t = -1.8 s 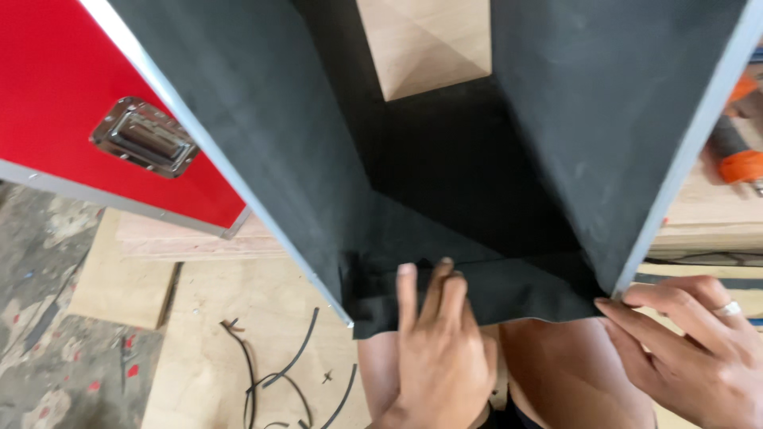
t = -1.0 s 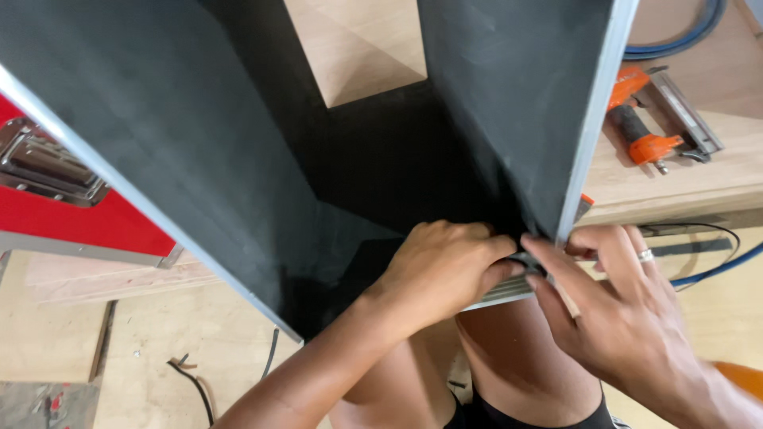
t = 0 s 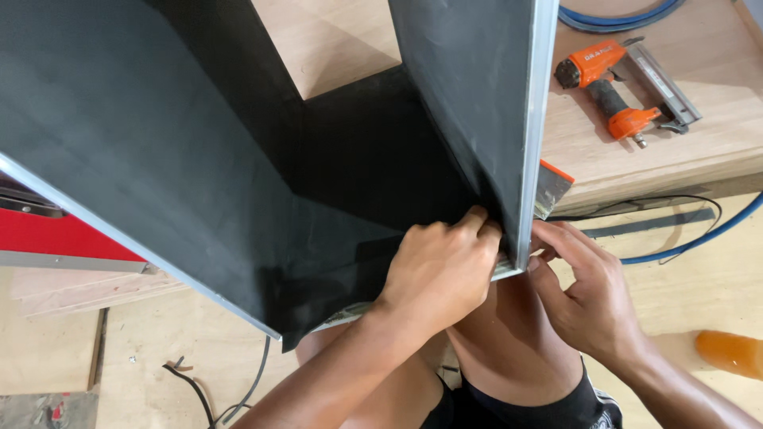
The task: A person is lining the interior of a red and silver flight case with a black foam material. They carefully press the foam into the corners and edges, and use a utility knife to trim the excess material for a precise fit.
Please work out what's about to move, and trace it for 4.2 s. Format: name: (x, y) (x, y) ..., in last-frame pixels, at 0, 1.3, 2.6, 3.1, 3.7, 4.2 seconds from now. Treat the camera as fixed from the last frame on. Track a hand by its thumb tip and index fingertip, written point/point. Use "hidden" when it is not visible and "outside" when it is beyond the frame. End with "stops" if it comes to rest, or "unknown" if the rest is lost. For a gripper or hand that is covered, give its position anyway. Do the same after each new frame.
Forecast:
black foam lining sheet: (376, 209) (359, 199) (356, 193) (362, 191) (342, 204) (338, 207)
left hand: (481, 251)/(484, 247) (395, 282)/(379, 264) (453, 264)/(438, 234) (461, 256)/(444, 236) (354, 293)/(336, 285) (348, 291)/(333, 277)
right hand: (535, 259)/(517, 227) (421, 274)/(440, 266) (469, 241)/(472, 240) (496, 240)/(505, 257) (398, 291)/(410, 269) (372, 283)/(387, 264)

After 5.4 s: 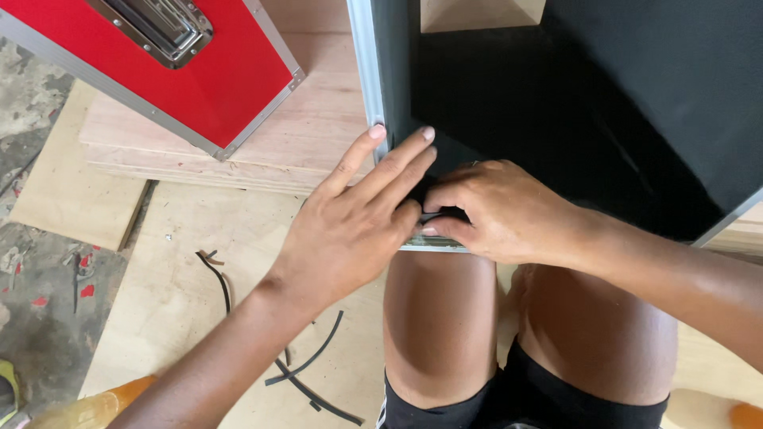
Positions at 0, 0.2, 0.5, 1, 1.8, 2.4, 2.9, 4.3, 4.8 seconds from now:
left hand: (415, 204)/(395, 214) (411, 199)/(408, 197) (419, 205)/(413, 194) (415, 205)/(411, 195) (411, 207)/(415, 211) (441, 214)/(435, 212) (433, 217)/(437, 212) (435, 229)/(436, 238) (458, 254)/(470, 226)
right hand: (427, 229)/(434, 223) (439, 211)/(450, 213) (438, 223)/(455, 223) (435, 225)/(445, 218) (439, 213)/(462, 218) (462, 232)/(474, 217) (463, 227)/(483, 219) (625, 270)/(602, 231) (610, 275)/(613, 236)

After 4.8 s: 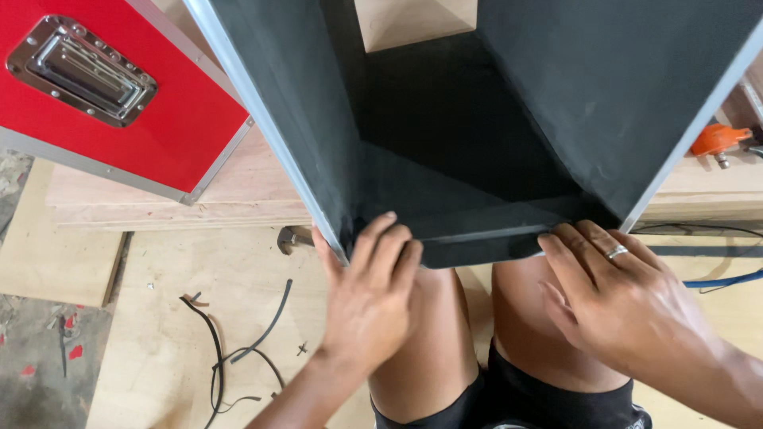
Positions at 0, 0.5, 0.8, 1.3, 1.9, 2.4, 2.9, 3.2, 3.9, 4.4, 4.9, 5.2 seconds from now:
black foam lining sheet: (455, 167) (464, 166) (466, 157) (474, 155) (473, 158) (468, 156) (450, 161) (452, 168) (440, 168) (438, 170) (437, 165) (444, 166)
left hand: (406, 278)/(412, 250) (483, 284)/(486, 241) (561, 281)/(571, 226) (571, 248)/(605, 222) (561, 250)/(600, 229) (546, 253)/(586, 226) (399, 287)/(387, 250) (362, 289)/(350, 259) (373, 272)/(367, 309) (364, 269)/(368, 295) (371, 272)/(372, 298) (373, 272)/(375, 297)
right hand: (551, 279)/(547, 242) (637, 252)/(658, 207) (642, 242)/(627, 197) (637, 240)/(647, 225) (607, 251)/(610, 252) (623, 244)/(613, 250) (602, 245)/(608, 259) (595, 251)/(603, 262) (414, 301)/(410, 255) (408, 264)/(402, 258) (482, 287)/(453, 266) (552, 293)/(540, 254)

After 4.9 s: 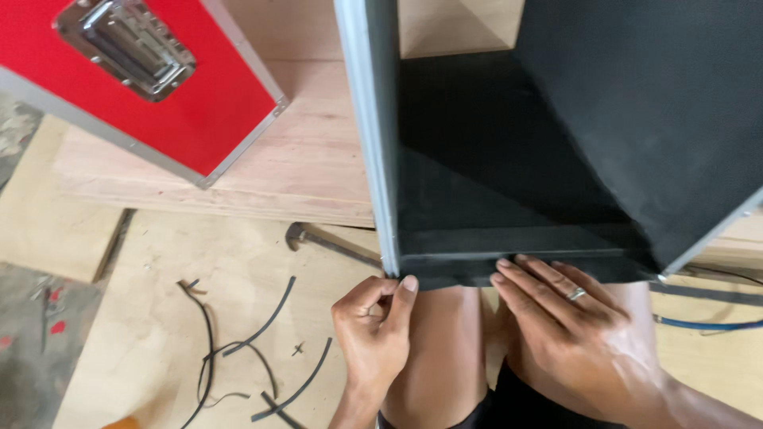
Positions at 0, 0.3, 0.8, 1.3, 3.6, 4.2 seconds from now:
black foam lining sheet: (491, 179) (495, 180) (501, 180) (500, 175) (493, 180) (481, 165)
red utility knife: hidden hidden hidden hidden (632, 268) (438, 249)
left hand: (410, 278)/(407, 305) (412, 278)/(408, 304) (423, 296)/(412, 297) (499, 303)/(484, 272) (392, 287)/(384, 327) (391, 288)/(398, 297)
right hand: (525, 307)/(496, 282) (592, 320)/(585, 279) (526, 272)/(532, 274) (592, 306)/(584, 271) (631, 294)/(619, 267) (443, 255)/(478, 247)

